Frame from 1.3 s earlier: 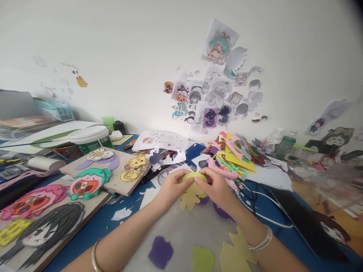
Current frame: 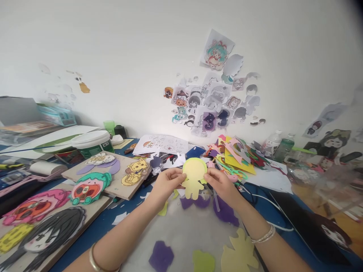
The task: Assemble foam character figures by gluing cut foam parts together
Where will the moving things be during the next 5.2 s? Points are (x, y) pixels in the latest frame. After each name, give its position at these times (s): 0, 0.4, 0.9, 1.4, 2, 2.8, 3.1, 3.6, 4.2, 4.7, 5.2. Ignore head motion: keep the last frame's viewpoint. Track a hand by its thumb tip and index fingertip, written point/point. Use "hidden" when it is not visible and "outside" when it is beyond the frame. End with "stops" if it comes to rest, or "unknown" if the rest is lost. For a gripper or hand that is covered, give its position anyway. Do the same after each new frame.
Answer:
pale yellow foam figure with green backing: (194, 178) (193, 180) (192, 182) (193, 184) (191, 181) (194, 252) stops
lime green foam hair fringe: (175, 194) (175, 194) (175, 194) (175, 194) (175, 194) (175, 194) (174, 188) (170, 168) (175, 169) (166, 167) (169, 173)
pink hot glue gun: (213, 165) (213, 165) (213, 165) (213, 165) (213, 165) (213, 165) (213, 165) (213, 165) (214, 173) (217, 167) (227, 161)
left hand: (190, 173)/(188, 175) (194, 181)/(191, 176) (196, 186)/(194, 176) (193, 179)/(194, 176) (190, 173)/(194, 174) (170, 189)/(172, 186) (170, 186)/(170, 184) (167, 167)/(166, 168) (171, 164)/(171, 165) (168, 158)/(173, 169) (172, 164)/(179, 171)
right hand: (204, 174)/(210, 182) (200, 180)/(198, 180) (195, 186)/(191, 181) (197, 182)/(196, 184) (197, 178)/(200, 184) (198, 244)/(207, 242) (198, 230)/(198, 232) (196, 201)/(195, 207) (223, 179)/(217, 170) (220, 171)/(219, 164) unknown

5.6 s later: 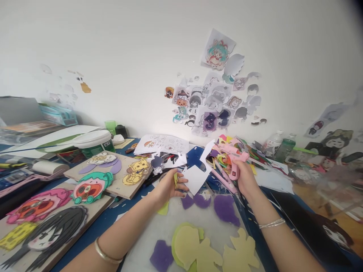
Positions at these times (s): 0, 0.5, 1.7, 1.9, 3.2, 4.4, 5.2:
lime green foam hair fringe: (176, 178) (172, 171) (178, 182) (174, 172) (180, 173) (181, 171) (182, 169)
pink hot glue gun: (235, 156) (221, 163) (226, 158) (227, 157) (206, 173) (212, 170) (213, 169)
white paper scrap with cutouts: (197, 176) (197, 181) (197, 184) stops
left hand: (178, 168)/(182, 176) (175, 162)/(186, 164) (182, 168)/(186, 174) (173, 163)/(184, 168) (177, 163)/(189, 174) (177, 161)/(190, 168) (176, 161)/(187, 163)
right hand: (232, 160)/(228, 159) (223, 165)/(215, 170) (223, 163)/(222, 164) (225, 160)/(220, 165) (206, 174)/(209, 188) (210, 169)/(206, 178) (211, 169)/(214, 182)

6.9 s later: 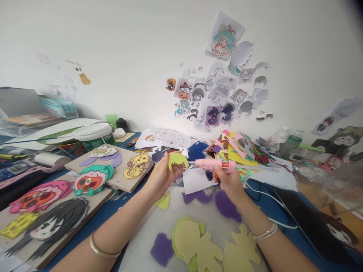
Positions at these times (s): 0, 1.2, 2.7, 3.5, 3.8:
lime green foam hair fringe: (178, 160) (183, 166) (184, 169) (185, 169) (182, 165)
left hand: (169, 151)/(181, 152) (178, 157)/(189, 159) (180, 157)/(191, 162) (181, 158)/(191, 163) (176, 155)/(189, 163)
right hand: (214, 167)/(214, 179) (213, 167)/(211, 170) (211, 170)/(212, 175) (215, 168)/(218, 170) (216, 168)/(220, 172)

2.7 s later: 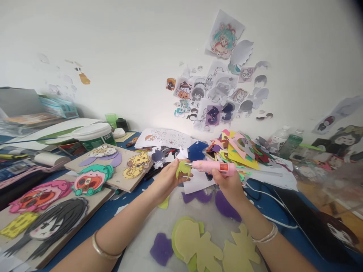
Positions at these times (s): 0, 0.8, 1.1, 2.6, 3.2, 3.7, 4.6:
lime green foam hair fringe: (184, 168) (185, 169) (182, 165) (184, 169) (193, 184) (194, 190) (210, 170)
pink hot glue gun: (216, 168) (220, 166) (219, 166) (234, 160) (239, 160) stops
left hand: (179, 157)/(190, 162) (180, 158)/(191, 163) (176, 155)/(188, 162) (179, 157)/(193, 166) (190, 168)/(201, 181) (190, 170)/(201, 187) (189, 224)/(178, 218)
right hand: (211, 169)/(212, 175) (215, 167)/(218, 170) (216, 168)/(220, 172) (237, 160)/(234, 155) (206, 176)/(204, 179) (205, 182)/(203, 184) (219, 165)/(215, 167)

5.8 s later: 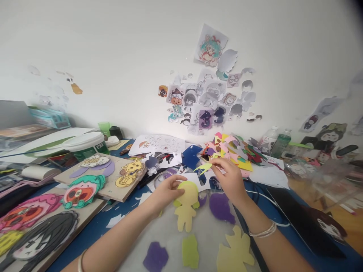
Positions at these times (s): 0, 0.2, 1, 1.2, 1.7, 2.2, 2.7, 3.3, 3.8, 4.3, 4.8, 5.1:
pale yellow foam figure with green backing: (187, 204) (188, 203) (187, 201) (187, 203) (185, 205) (186, 205) (185, 198) (187, 191) (188, 193) (188, 195) stops
lime green foam hair fringe: (205, 166) (206, 165) (202, 181) (199, 191) (192, 191) (192, 191) (189, 185) (189, 180) (190, 180) (190, 182) stops
left hand: (188, 190)/(188, 181) (189, 190)/(188, 183) (188, 185)/(191, 181) (189, 185)/(193, 184) (187, 184)/(192, 183) (190, 184)/(193, 184) (186, 179)/(188, 178) (186, 176)/(188, 174) (187, 177)/(187, 179) (190, 180)/(188, 181) stops
right hand: (213, 164)/(209, 165) (214, 165)/(210, 164) (208, 176)/(207, 178) (208, 183)/(207, 189) (202, 182)/(201, 187) (203, 182)/(201, 187) (199, 176)/(198, 179) (196, 179)/(195, 183) (197, 179)/(197, 184) (196, 180)/(195, 183) (195, 180)/(195, 187) (196, 178)/(201, 190)

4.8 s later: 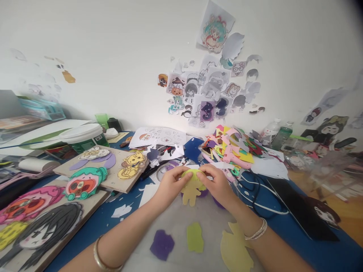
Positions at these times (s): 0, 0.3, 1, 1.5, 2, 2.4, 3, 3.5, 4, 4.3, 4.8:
pale yellow foam figure with green backing: (192, 187) (192, 187) (194, 179) (194, 180) (190, 186) (191, 185) (198, 186) (197, 185) (197, 183) (197, 179) (171, 161)
lime green foam hair fringe: (193, 175) (194, 175) (195, 165) (195, 165) (190, 172) (191, 172) (197, 170) (197, 170) (198, 168) (199, 166) (168, 150)
left hand: (193, 173)/(193, 176) (192, 172)/(191, 176) (190, 169)/(185, 182) (190, 170)/(190, 181) (195, 175)/(194, 177) (194, 174)/(193, 183) (192, 180)/(194, 188) (189, 179)/(186, 190) (192, 177)/(191, 185) (196, 179)/(197, 188) (172, 160)/(177, 156)
right hand: (198, 172)/(198, 178) (200, 170)/(204, 181) (200, 169)/(203, 179) (199, 171)/(199, 177) (195, 176)/(199, 185) (196, 175)/(199, 185) (204, 168)/(209, 182) (204, 168)/(208, 182) (204, 167)/(210, 180) (205, 165)/(208, 178) (235, 164)/(234, 169)

